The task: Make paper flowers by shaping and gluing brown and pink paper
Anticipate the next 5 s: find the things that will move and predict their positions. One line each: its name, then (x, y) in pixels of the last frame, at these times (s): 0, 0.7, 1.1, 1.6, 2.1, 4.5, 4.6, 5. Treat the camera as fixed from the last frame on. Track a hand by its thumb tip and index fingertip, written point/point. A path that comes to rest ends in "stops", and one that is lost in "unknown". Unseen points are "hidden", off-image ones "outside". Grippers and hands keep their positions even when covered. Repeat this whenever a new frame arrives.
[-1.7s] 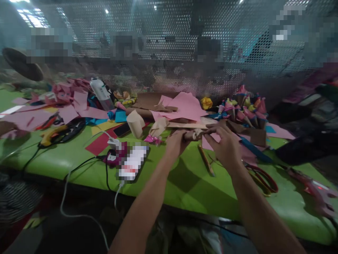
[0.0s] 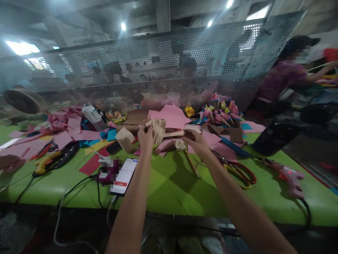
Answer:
brown paper cone: (170, 147) (170, 147) (170, 147) (170, 147) (170, 147) (172, 144) (172, 144) (178, 143)
creased beige paper sheet: (157, 131) (178, 141) (179, 142) (179, 137) (180, 137) (181, 147) (181, 147) (187, 142)
left hand: (150, 126)/(152, 123) (173, 137)/(174, 136) (166, 136)/(172, 139) (174, 144)/(174, 135) (170, 137)/(172, 138) (177, 148)/(178, 142) (177, 148)/(178, 143) (181, 148)/(177, 147)
right hand: (182, 138)/(182, 132) (183, 140)/(184, 137) (191, 136)/(187, 135) (185, 142)/(187, 137) (189, 141)/(188, 138) (174, 148)/(171, 147) (173, 149)/(172, 145) (182, 140)/(180, 140)

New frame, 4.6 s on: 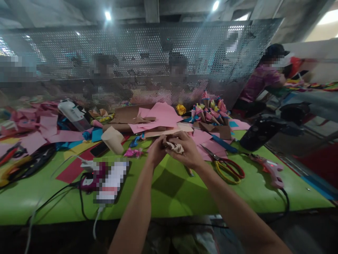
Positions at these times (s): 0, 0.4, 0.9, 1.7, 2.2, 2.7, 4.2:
creased beige paper sheet: (175, 147) (181, 141) (175, 143) (177, 143) hidden hidden hidden
right hand: (167, 150)/(166, 145) (176, 139)/(173, 139) (173, 144)/(166, 142) (177, 141)/(170, 141) (174, 141)/(169, 141) (166, 148)/(166, 144) (167, 150)/(164, 145)

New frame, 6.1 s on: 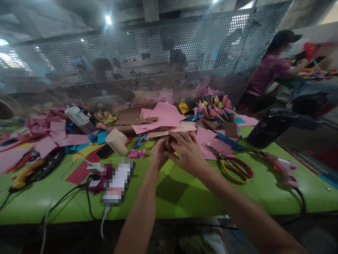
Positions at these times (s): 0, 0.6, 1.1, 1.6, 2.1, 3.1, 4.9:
brown paper cone: (169, 144) (168, 143) (166, 143) (167, 143) (159, 139) (168, 140) (167, 143)
small beige paper wad: hidden hidden hidden hidden (177, 142) (179, 132) hidden
left hand: (177, 149)/(173, 141) (173, 150)/(173, 142) (171, 148)/(170, 145) (176, 149)/(171, 145) (171, 140)/(162, 143) (175, 144)/(170, 139) (174, 148)/(172, 140)
right hand: (166, 151)/(168, 147) (168, 151)/(166, 146) (170, 152)/(167, 149) (169, 151)/(166, 147) (181, 136)/(176, 134) (181, 135)/(183, 135) (169, 153)/(165, 147)

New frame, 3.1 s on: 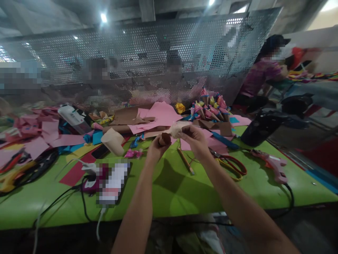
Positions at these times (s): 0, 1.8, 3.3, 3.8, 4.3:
right hand: (178, 134)/(180, 134) (167, 152)/(162, 146) (166, 150)/(161, 143) (166, 150)/(162, 144) (166, 151)/(164, 145)

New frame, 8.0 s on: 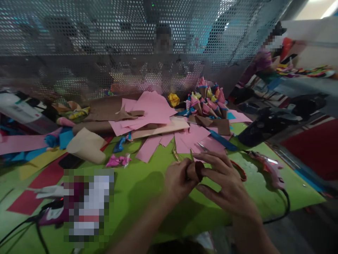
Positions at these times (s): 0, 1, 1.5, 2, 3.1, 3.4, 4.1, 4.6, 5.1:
brown paper cone: (195, 171) (149, 141) (147, 142) (155, 144) (150, 144) (152, 144) (151, 144) (160, 146) (168, 149)
pleated pink paper piece: (185, 140) (185, 140) (185, 139) (184, 144) (176, 149) (175, 146) (171, 150) (175, 144) (178, 145)
left hand: (199, 176)/(194, 172) (160, 140)/(154, 136) (162, 141)/(156, 141) (170, 147)/(166, 142) (168, 146)/(161, 145) (171, 150)/(162, 147) (169, 148)/(163, 146) (174, 150)/(166, 144) (174, 152)/(172, 146)
right hand: (196, 182)/(196, 177) (192, 132)/(191, 131) (191, 126)/(193, 128) (197, 134)/(199, 133) (179, 144)/(178, 145) (179, 143)/(177, 145) (171, 149)/(167, 150) (172, 152)/(175, 146) (174, 150)/(179, 143)

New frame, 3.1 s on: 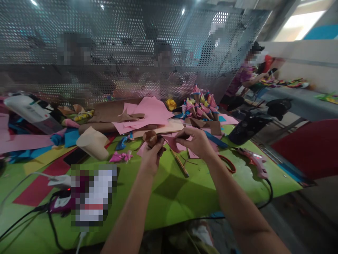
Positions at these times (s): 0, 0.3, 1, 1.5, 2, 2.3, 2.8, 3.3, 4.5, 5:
brown paper cone: (151, 139) (153, 139) (152, 139) (159, 141) (167, 145) (167, 146) (169, 146) (168, 145) (168, 148) (168, 149)
left hand: (166, 140)/(160, 140) (169, 143)/(161, 142) (167, 141)/(162, 142) (171, 144)/(165, 140) (171, 147)/(170, 142) (175, 149)/(170, 141) (180, 149)/(174, 140) (176, 146)/(175, 137) (168, 143)/(171, 139) (169, 143)/(172, 141)
right hand: (176, 139)/(175, 140) (176, 138)/(174, 140) (169, 142)/(165, 144) (170, 144)/(172, 140) (172, 141)/(176, 137) (170, 142)/(174, 140) (173, 140)/(174, 141) (172, 141)/(176, 135) (172, 143)/(170, 144) (171, 145)/(170, 147)

